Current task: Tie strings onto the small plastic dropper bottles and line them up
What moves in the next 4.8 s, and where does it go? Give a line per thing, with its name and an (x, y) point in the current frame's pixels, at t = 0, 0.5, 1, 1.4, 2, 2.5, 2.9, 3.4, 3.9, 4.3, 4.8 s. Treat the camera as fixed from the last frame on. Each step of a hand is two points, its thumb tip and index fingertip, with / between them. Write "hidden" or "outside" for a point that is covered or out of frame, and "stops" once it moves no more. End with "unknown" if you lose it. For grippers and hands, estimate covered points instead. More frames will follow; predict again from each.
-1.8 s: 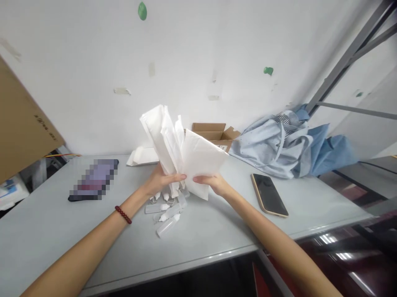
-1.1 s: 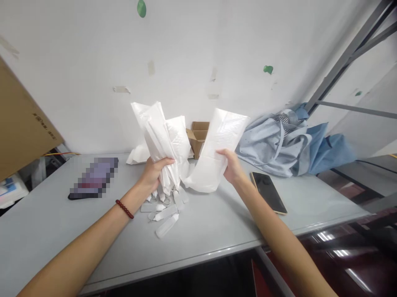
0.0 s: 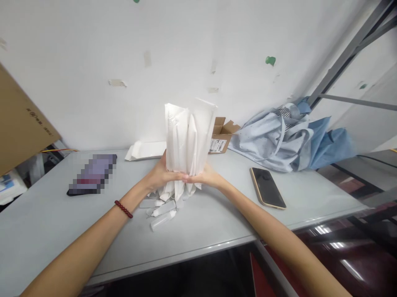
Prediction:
stack of white padded mailers: (181, 148) (157, 137) (173, 145) (148, 121) (140, 134) (149, 132) (137, 127) (113, 125) (110, 121) (125, 128) (73, 100)
white padded mailer: (203, 139) (209, 140) (203, 145) (198, 137) (161, 122) (161, 123) (165, 110) (174, 110) (161, 99) (145, 128) (174, 122)
left hand: (190, 176)/(187, 148) (175, 155)/(169, 140) (187, 168)/(186, 153) (172, 153)/(167, 139) (157, 151)/(155, 141) (170, 159)/(164, 140) (163, 152)/(154, 134) (138, 140)/(135, 137) (137, 139)/(138, 136) (146, 140)/(147, 140) (135, 134)/(131, 130)
right hand: (186, 182)/(184, 156) (194, 157)/(200, 139) (191, 163)/(193, 144) (187, 153)/(197, 135) (154, 156)/(162, 131) (155, 149)/(168, 130) (159, 146)/(172, 125) (168, 140)/(176, 127) (163, 144)/(169, 121) (154, 176)/(158, 132) (170, 141)/(175, 125)

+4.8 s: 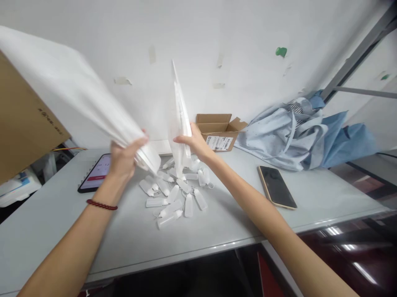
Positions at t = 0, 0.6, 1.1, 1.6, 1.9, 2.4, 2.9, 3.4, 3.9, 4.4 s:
stack of white padded mailers: (84, 99) (111, 116) (159, 138) (165, 135) (184, 129) (176, 127) (177, 159) (177, 159) (180, 161) (161, 149)
white padded mailer: (181, 120) (181, 119) (171, 130) (169, 127) (191, 120) hidden hidden hidden hidden hidden
left hand: (143, 133)/(138, 129) (140, 130)/(149, 131) (172, 147)/(171, 138) (169, 152)/(169, 140) (149, 134)/(166, 138) (149, 147)/(143, 138) (149, 166)/(151, 153) (151, 162)/(152, 145) (162, 166)/(161, 154) (144, 153)/(141, 149)
right hand: (177, 139)/(181, 124) (174, 131)/(180, 120) (167, 135)/(180, 128) (171, 143)/(172, 140) (187, 124)/(187, 121) (202, 119)/(204, 107) (216, 167)/(208, 151) (203, 159)/(207, 145) (217, 146)/(213, 151) (202, 156)/(205, 145)

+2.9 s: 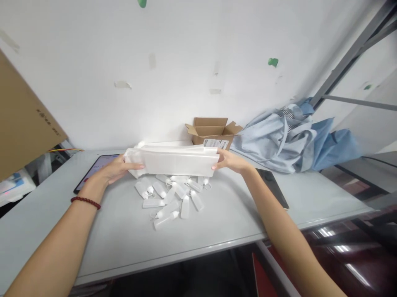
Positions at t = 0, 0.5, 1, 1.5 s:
stack of white padded mailers: (174, 160) (174, 160) (176, 163) (158, 151)
left hand: (146, 167)/(148, 155) (148, 164)/(149, 147) (159, 168)/(158, 155) (141, 154)/(137, 151)
right hand: (212, 168)/(204, 153) (199, 161)/(203, 147) (213, 148)/(208, 152) (198, 157)/(201, 147)

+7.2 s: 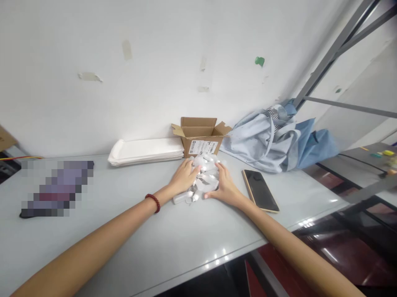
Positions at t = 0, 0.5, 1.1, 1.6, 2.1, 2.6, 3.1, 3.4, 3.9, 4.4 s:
pile of small plastic dropper bottles: (201, 176) (199, 174) (201, 168) (195, 169) (196, 170) (193, 172) (203, 171) stops
bunch of white-capped dropper bottles: hidden hidden hidden hidden hidden (205, 160) (187, 170) (202, 153) (204, 153) (176, 174)
left hand: (200, 165)/(196, 160) (195, 204)/(187, 166) (191, 188)/(182, 163) (181, 184)/(176, 167) (180, 183)/(175, 166) (179, 182)/(176, 172) (182, 179)/(183, 186) (188, 187)/(192, 179) (190, 187)/(195, 185) (171, 182)/(171, 188)
right hand: (202, 197)/(214, 163) (200, 190)/(210, 158) (219, 165)/(221, 158) (210, 171)/(204, 161) (214, 163)/(209, 159) (203, 165)/(205, 163) (184, 185)/(182, 178) (192, 164)/(193, 160) (197, 161)/(199, 157) (169, 191)/(171, 176)

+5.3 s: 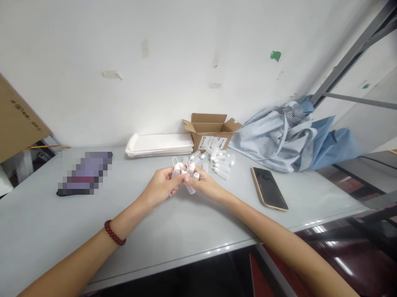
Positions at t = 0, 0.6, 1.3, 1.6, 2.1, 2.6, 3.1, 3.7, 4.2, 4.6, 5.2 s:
bunch of white-capped dropper bottles: (186, 173) (199, 163) (187, 176) (179, 186) (191, 171) (188, 176) (187, 176) (186, 178) (184, 178) (184, 180) (186, 178)
left hand: (190, 176)/(182, 181) (178, 169)/(163, 178) (172, 160)/(180, 161) (174, 151)/(185, 158) (179, 159)/(187, 165) (179, 174)/(179, 178) (177, 166)/(173, 172) (184, 175)/(181, 180) (182, 173)/(179, 180) (181, 176)/(177, 181) (172, 169)/(167, 173)
right hand: (183, 181)/(180, 176) (192, 166)/(193, 169) (176, 190)/(181, 178) (173, 200)/(177, 187) (186, 181)/(188, 171) (183, 189)/(186, 179) stops

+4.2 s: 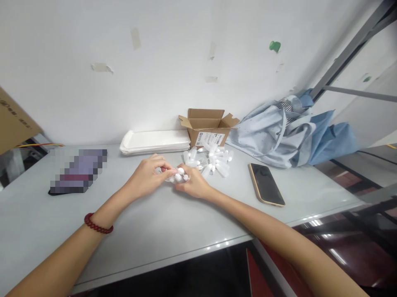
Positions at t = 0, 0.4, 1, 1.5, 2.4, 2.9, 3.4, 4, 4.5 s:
left hand: (177, 170)/(174, 177) (175, 173)/(171, 179) (166, 166)/(161, 170) (175, 174)/(175, 177) (171, 169)/(169, 176) (178, 176)/(184, 179) (169, 167)/(173, 171) (166, 162)/(170, 164) (175, 179)/(175, 181)

